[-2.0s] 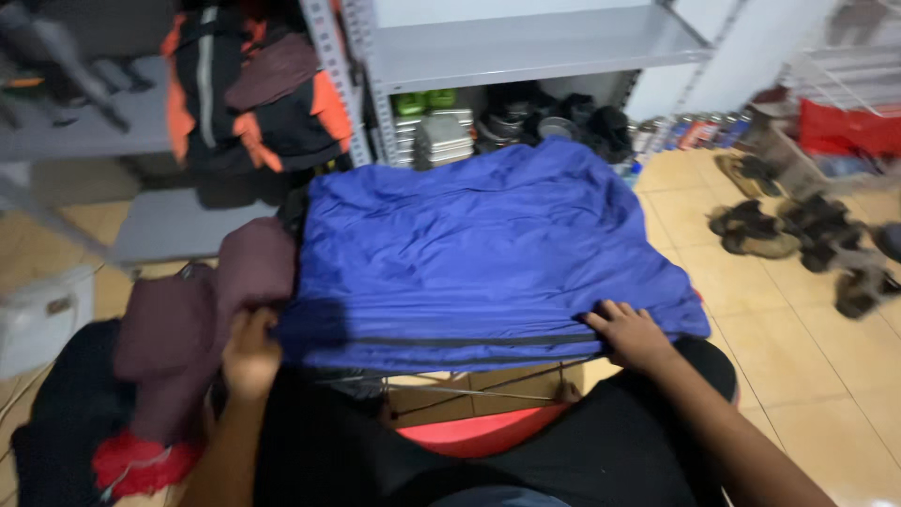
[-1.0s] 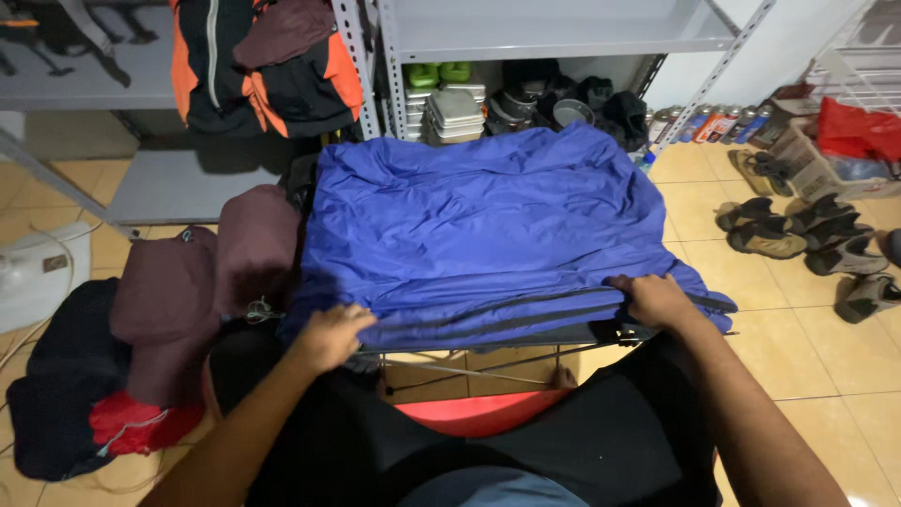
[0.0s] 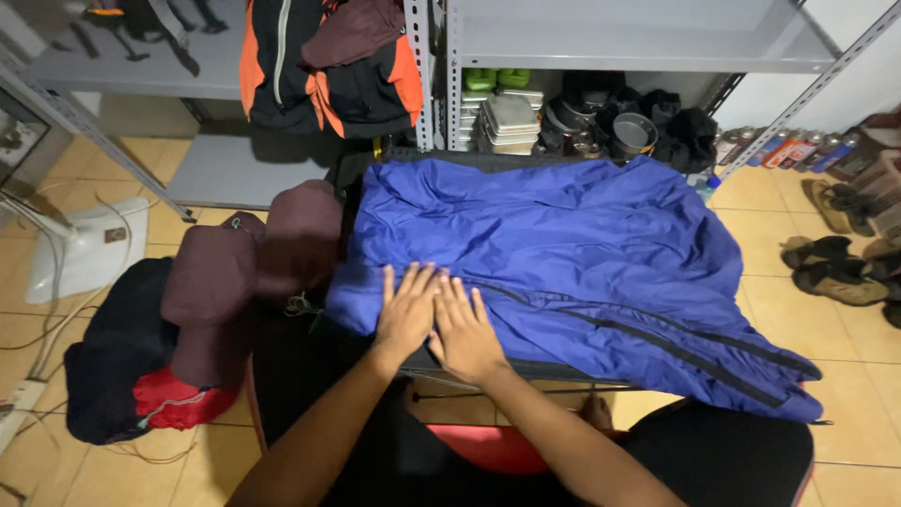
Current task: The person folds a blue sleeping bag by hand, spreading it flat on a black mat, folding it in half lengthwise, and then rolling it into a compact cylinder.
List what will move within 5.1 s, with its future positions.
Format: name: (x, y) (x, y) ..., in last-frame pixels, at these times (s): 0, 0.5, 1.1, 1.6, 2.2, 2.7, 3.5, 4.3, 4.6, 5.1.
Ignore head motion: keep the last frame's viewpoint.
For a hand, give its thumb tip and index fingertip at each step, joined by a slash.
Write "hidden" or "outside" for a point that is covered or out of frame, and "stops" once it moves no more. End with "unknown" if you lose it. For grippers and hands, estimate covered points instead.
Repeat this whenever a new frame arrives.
blue sleeping bag: (546, 268) (544, 269) (520, 259) (505, 258) (500, 263) (506, 258) (499, 262) (504, 265) (508, 262) (511, 264)
left hand: (436, 302)/(443, 276) (402, 288)/(397, 258) (399, 292)/(447, 282) (568, 369)/(570, 299) (674, 322)/(656, 298) (716, 365)/(707, 324) (649, 357)/(645, 319) (525, 337)/(511, 296) (516, 313)/(497, 290) (462, 293)/(433, 288)
right hand: (429, 334)/(436, 293) (490, 325)/(515, 283) (631, 341)/(619, 308) (653, 373)/(639, 335) (705, 374)/(741, 323) (703, 319)/(701, 318) (653, 322)/(653, 294) (674, 314)/(734, 298) (688, 309)/(727, 320) (669, 311)/(671, 303)

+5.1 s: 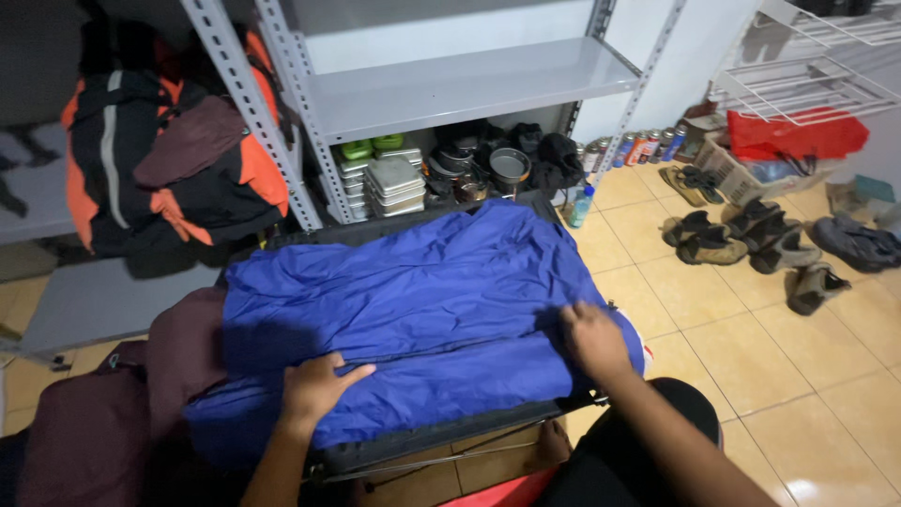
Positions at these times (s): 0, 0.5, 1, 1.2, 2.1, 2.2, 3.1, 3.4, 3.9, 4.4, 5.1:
left hand: (374, 371)/(344, 373) (363, 374)/(346, 367) (371, 372)/(351, 373) (365, 367)/(353, 360) (362, 364)/(356, 340) (362, 365)/(357, 341) (339, 375)/(323, 334) (342, 378)/(325, 337) (340, 378)/(326, 339) (338, 374)/(323, 333) (438, 418)/(424, 360)
right hand: (569, 328)/(568, 321) (540, 348)/(551, 316) (554, 329)/(552, 315) (554, 324)/(557, 316) (560, 330)/(560, 313) (558, 331)/(557, 313) (502, 319)/(496, 285) (496, 324)/(494, 287) (497, 328)/(495, 292) (494, 323)/(493, 288) (480, 379)/(475, 337)

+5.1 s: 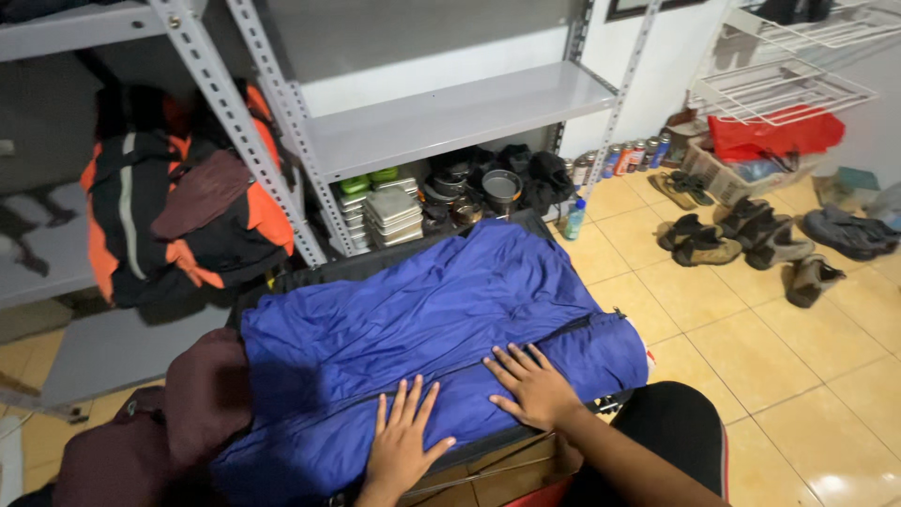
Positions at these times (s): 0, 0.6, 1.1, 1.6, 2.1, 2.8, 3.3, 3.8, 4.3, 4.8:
blue sleeping bag: (429, 359) (429, 354) (422, 352) (433, 354) (437, 354) (446, 343) (442, 342) (438, 342) (439, 336) (442, 354)
left hand: (454, 440)/(437, 385) (335, 438)/(327, 410) (349, 423)/(326, 420) (371, 427)/(356, 406) (371, 416)/(356, 385) (286, 325)/(260, 313) (270, 330)/(251, 315) (283, 327)/(256, 289) (272, 313)/(267, 297) (287, 362)/(291, 333)
right hand: (491, 400)/(483, 358) (602, 336)/(647, 316) (576, 322)/(602, 329) (600, 313)/(637, 295) (509, 360)/(511, 337) (521, 235)/(544, 238) (530, 245)/(542, 242) (558, 268)/(584, 241) (568, 259)/(578, 253) (576, 264)/(590, 239)

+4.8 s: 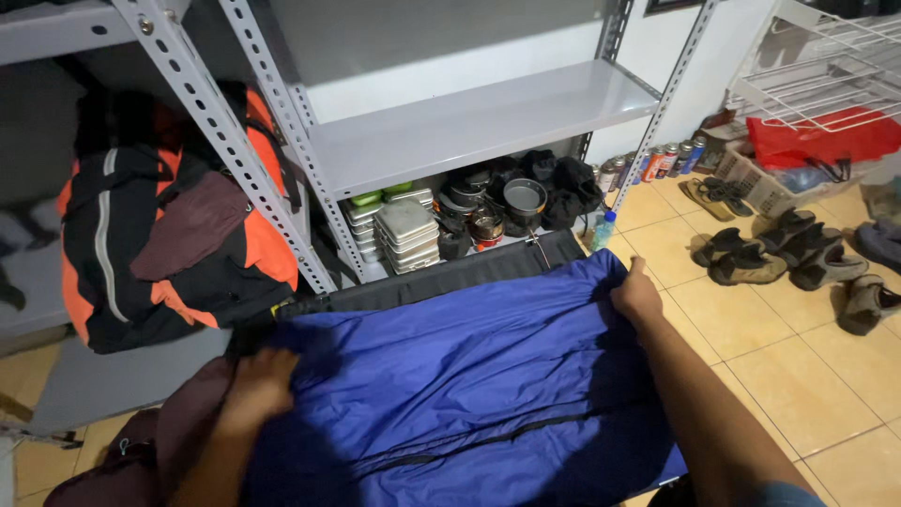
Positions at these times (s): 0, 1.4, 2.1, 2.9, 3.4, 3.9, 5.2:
blue sleeping bag: (465, 394) (491, 395) (458, 385) (449, 390) (464, 386) (450, 391) (452, 391)
left hand: (292, 400)/(296, 366) (322, 425)/(294, 397) (339, 404)/(300, 398) (327, 417)/(287, 378) (328, 410)/(293, 397) (314, 413)/(277, 374) (293, 388)/(285, 387)
right hand: (617, 292)/(633, 263) (435, 320)/(435, 294) (287, 351)/(332, 305) (234, 360)/(283, 347) (266, 342)/(314, 314) (251, 381)/(301, 354) (293, 297)/(288, 283)

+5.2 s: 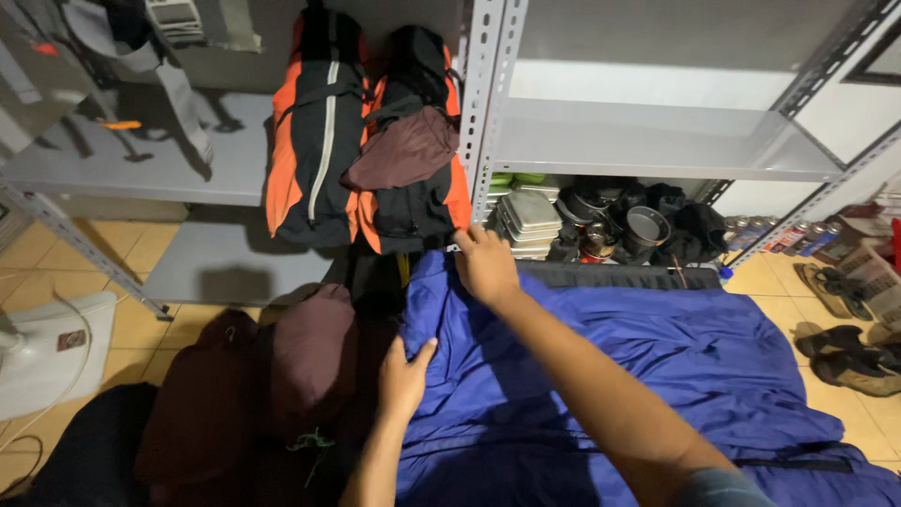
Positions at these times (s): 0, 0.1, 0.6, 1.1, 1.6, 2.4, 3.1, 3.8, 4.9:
blue sleeping bag: (598, 397) (598, 398) (593, 404) (599, 410) (604, 418) (602, 417) (597, 416) (598, 416) (617, 418)
left hand: (433, 341)/(417, 338) (428, 344)/(407, 335) (468, 375)/(453, 344) (493, 398)/(484, 365) (512, 478)/(502, 425) (491, 464)/(479, 414) (491, 461)/(477, 411) (490, 462)/(476, 413) outside/(463, 433)
right hand: (459, 255)/(458, 240) (453, 270)/(461, 250) (600, 407)/(597, 370) (645, 432)/(637, 396) (715, 476)/(705, 430) (701, 466)/(695, 422) (699, 465)/(694, 422) (699, 465)/(695, 422) outside/(769, 489)

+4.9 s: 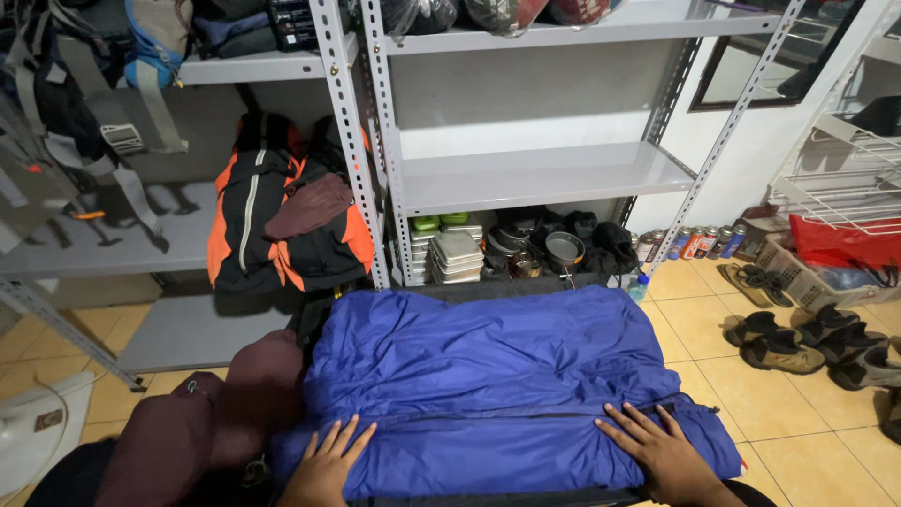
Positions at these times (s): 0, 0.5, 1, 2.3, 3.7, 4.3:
blue sleeping bag: (493, 392) (497, 383) (493, 383) (508, 375) (510, 413) (493, 414)
left hand: outside/(373, 425) (333, 462)/(356, 423) (338, 450)/(356, 433) (327, 440)/(348, 412) (361, 361)/(368, 338) (325, 391)/(343, 379)
right hand: (637, 491)/(597, 423) (651, 476)/(618, 415) (646, 479)/(615, 418) (668, 421)/(649, 376) (601, 331)/(574, 310) (630, 407)/(637, 373)

